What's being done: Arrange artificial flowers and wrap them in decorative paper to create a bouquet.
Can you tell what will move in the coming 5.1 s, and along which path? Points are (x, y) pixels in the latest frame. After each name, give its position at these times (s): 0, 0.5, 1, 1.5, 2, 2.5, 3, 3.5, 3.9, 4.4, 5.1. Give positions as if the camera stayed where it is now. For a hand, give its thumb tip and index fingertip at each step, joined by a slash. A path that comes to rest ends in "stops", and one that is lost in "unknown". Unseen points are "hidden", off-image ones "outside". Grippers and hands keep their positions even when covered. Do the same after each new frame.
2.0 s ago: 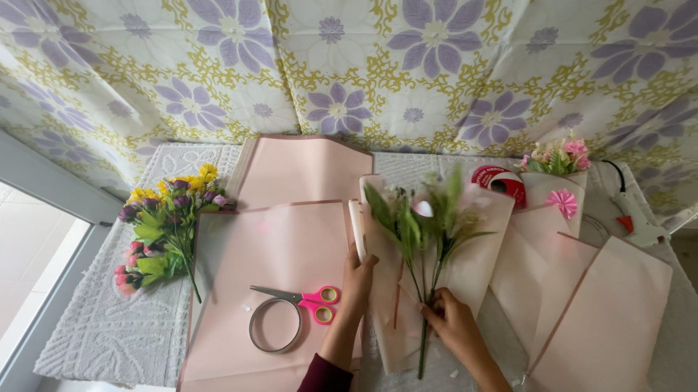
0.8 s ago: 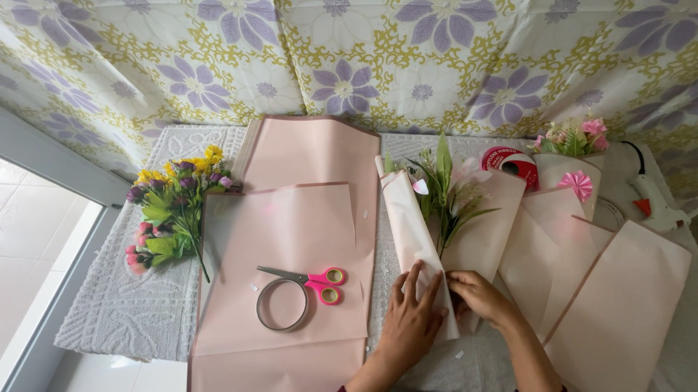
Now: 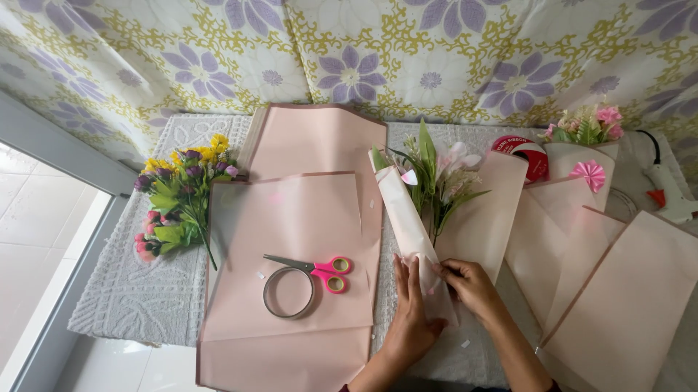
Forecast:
bunch of pale pink artificial lilies with green leaves: (438, 192) (441, 192) (439, 190) (435, 189) (435, 189) (435, 189) (435, 189) (432, 189) (419, 187) (394, 194) (400, 192)
folded pale pink wrapping paper: (447, 242) (449, 243) (450, 239) (447, 238) (449, 241) (448, 246) (447, 250) (448, 249) (445, 247) (435, 250) (439, 251)
left hand: (443, 326)/(412, 259) (431, 210)/(381, 184) (424, 211)/(386, 181) (416, 205)/(395, 173) (430, 271)/(437, 260) (423, 281)/(437, 256) (425, 283)/(435, 257) (422, 283)/(434, 260) (416, 277)/(430, 260) (413, 268)/(406, 260) (410, 252)/(413, 227)
right hand: (433, 267)/(424, 271) (430, 275)/(428, 272) (432, 275)/(431, 271) (431, 304)/(438, 260) (439, 306)/(436, 270) (464, 292)/(484, 269) (469, 300)/(505, 260) (441, 292)/(443, 272) (453, 282)/(452, 276) (435, 280)/(447, 268) (449, 248)/(460, 252)

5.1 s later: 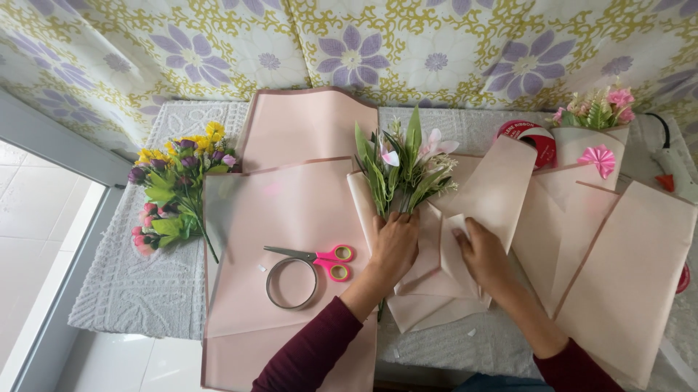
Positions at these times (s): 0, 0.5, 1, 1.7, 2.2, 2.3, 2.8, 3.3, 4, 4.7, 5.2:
bunch of pale pink artificial lilies with green leaves: (401, 174) (389, 169) (392, 166) (386, 160) (379, 149) (379, 147) (387, 150) stops
folded pale pink wrapping paper: (442, 234) (444, 234) (448, 237) (447, 232) (446, 234) (443, 234) (452, 231) (444, 226) (441, 221) (429, 213) (432, 217)
left hand: (412, 235)/(415, 211) (417, 230)/(402, 194) (428, 234)/(425, 205) (416, 228)/(405, 188) (391, 228)/(390, 215) (402, 239)/(394, 223) (415, 266)/(421, 247) (475, 310)/(466, 272) (441, 239)/(445, 245) (418, 221)/(421, 224) (428, 230)/(432, 236)
right hand: (452, 231)/(462, 235) (475, 226)/(471, 225) (450, 212)/(465, 206) (434, 196)/(444, 201) (441, 206)/(451, 204) (443, 247)/(459, 222) (458, 273)/(459, 262) (474, 247)/(481, 264) (467, 231)/(469, 216) (440, 239)/(433, 231) (443, 252)/(439, 255)

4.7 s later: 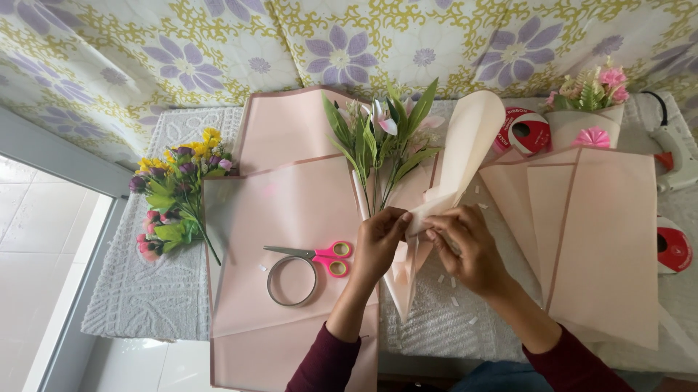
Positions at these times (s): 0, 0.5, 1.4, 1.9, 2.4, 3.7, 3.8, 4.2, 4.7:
bunch of pale pink artificial lilies with green leaves: (381, 147) (381, 147) (381, 147) (381, 147) (381, 147) (412, 135) (428, 150) (429, 171) (436, 176)
folded pale pink wrapping paper: (420, 207) (423, 210) (424, 209) (424, 209) (447, 219) (446, 232) stops
left hand: (409, 215)/(413, 218) (419, 224)/(424, 230) (429, 245)/(425, 246) (438, 244)/(431, 240) (464, 284)/(461, 242) (414, 222)/(402, 204) (438, 241)/(424, 221) (449, 258)/(421, 225) (441, 262)/(449, 245)
right hand: (431, 232)/(424, 224) (435, 245)/(430, 247) (427, 262)/(442, 273) (431, 267)/(440, 274) (485, 242)/(488, 229) (480, 252)/(500, 233) (480, 253)/(499, 234) (482, 253)/(502, 235) (443, 272)/(461, 235)

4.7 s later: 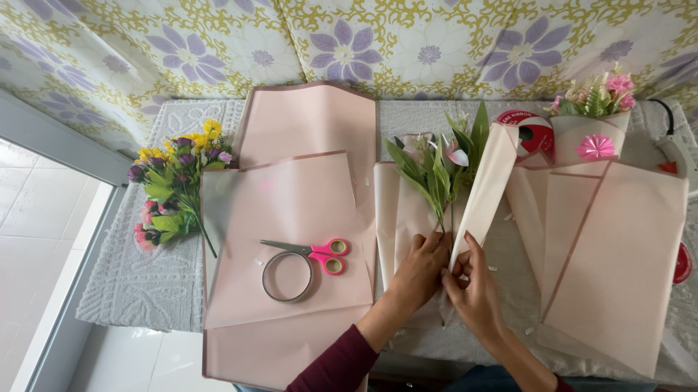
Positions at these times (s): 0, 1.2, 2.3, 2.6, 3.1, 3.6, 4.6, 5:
bunch of pale pink artificial lilies with green leaves: (442, 174) (445, 177) (456, 174) (457, 176) (452, 171) (456, 179) stops
left hand: (443, 261)/(452, 244) (455, 251)/(449, 251) (472, 277)/(458, 267) (468, 277)/(463, 263) (461, 277)/(464, 268) (462, 279)/(466, 278) (467, 281)/(467, 283) (487, 293)/(470, 284)
right hand: (445, 270)/(464, 234) (470, 223)/(461, 224) (445, 239)/(450, 233) (442, 242)/(443, 237) (468, 143)/(482, 121) (476, 151)/(482, 124) (493, 253)/(485, 256) (476, 243)/(479, 251)

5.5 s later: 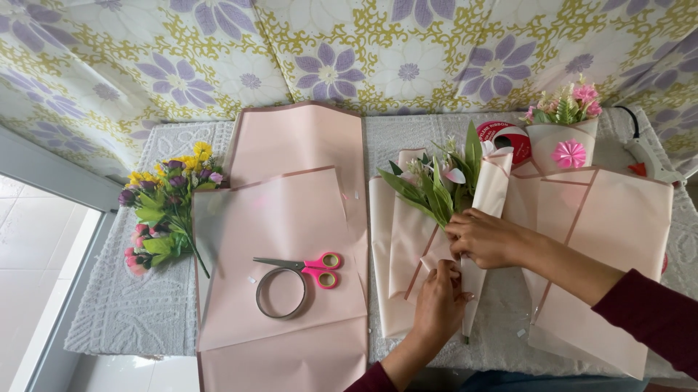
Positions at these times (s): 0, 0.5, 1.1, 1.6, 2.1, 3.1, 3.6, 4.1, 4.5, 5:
bunch of pale pink artificial lilies with green leaves: (441, 189) (441, 189) (441, 189) (441, 189) (441, 189) (441, 189) (441, 189) (441, 189) (441, 189) (426, 182)
folded pale pink wrapping paper: (431, 248) (435, 246) (438, 250) (439, 238) (439, 244) (437, 248) (441, 247) (449, 252) (435, 254) (430, 251)
left hand: (469, 298)/(456, 274) (457, 290)/(460, 280) (417, 273)/(392, 233) (441, 271)/(444, 241) (412, 260)/(420, 236) (456, 303)/(431, 244) (458, 305)/(430, 243) (453, 307)/(420, 241) (379, 252)/(375, 229) (380, 271)/(378, 248)
right hand: (473, 249)/(463, 259) (462, 256)/(460, 250) (453, 256)/(465, 241) (450, 265)/(453, 246) (444, 264)/(450, 265) (459, 276)/(460, 276) (484, 286)/(485, 286) (501, 251)/(499, 243) (464, 258)/(496, 231) (424, 249)/(447, 225)

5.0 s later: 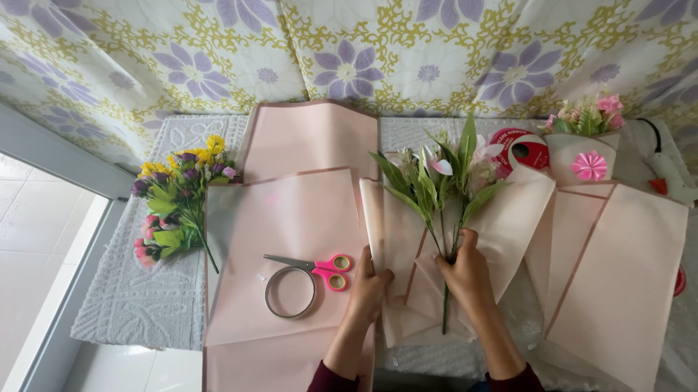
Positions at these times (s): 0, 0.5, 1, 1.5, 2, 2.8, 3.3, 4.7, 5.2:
bunch of pale pink artificial lilies with green leaves: (445, 191) (433, 183) (427, 181) (408, 195) (418, 188) (469, 180) (555, 187) (441, 179) (449, 175)
folded pale pink wrapping paper: (441, 259) (439, 257) (434, 260) (434, 269) (435, 266) (427, 252) (433, 251) (447, 248) (449, 246)
left hand: (388, 277)/(387, 254) (391, 280)/(388, 247) (390, 284)/(379, 250) (382, 278)/(379, 259) (377, 277)/(364, 242) (383, 283)/(366, 243) (386, 295)/(369, 251) (438, 305)/(448, 274) (438, 258)/(393, 222)
right hand: (435, 257)/(459, 233) (427, 257)/(447, 245) (428, 249)/(442, 244) (421, 263)/(441, 247) (426, 269)/(441, 244) (441, 273)/(458, 254) (480, 271)/(516, 257) (454, 249)/(439, 251) (437, 270)/(432, 257)

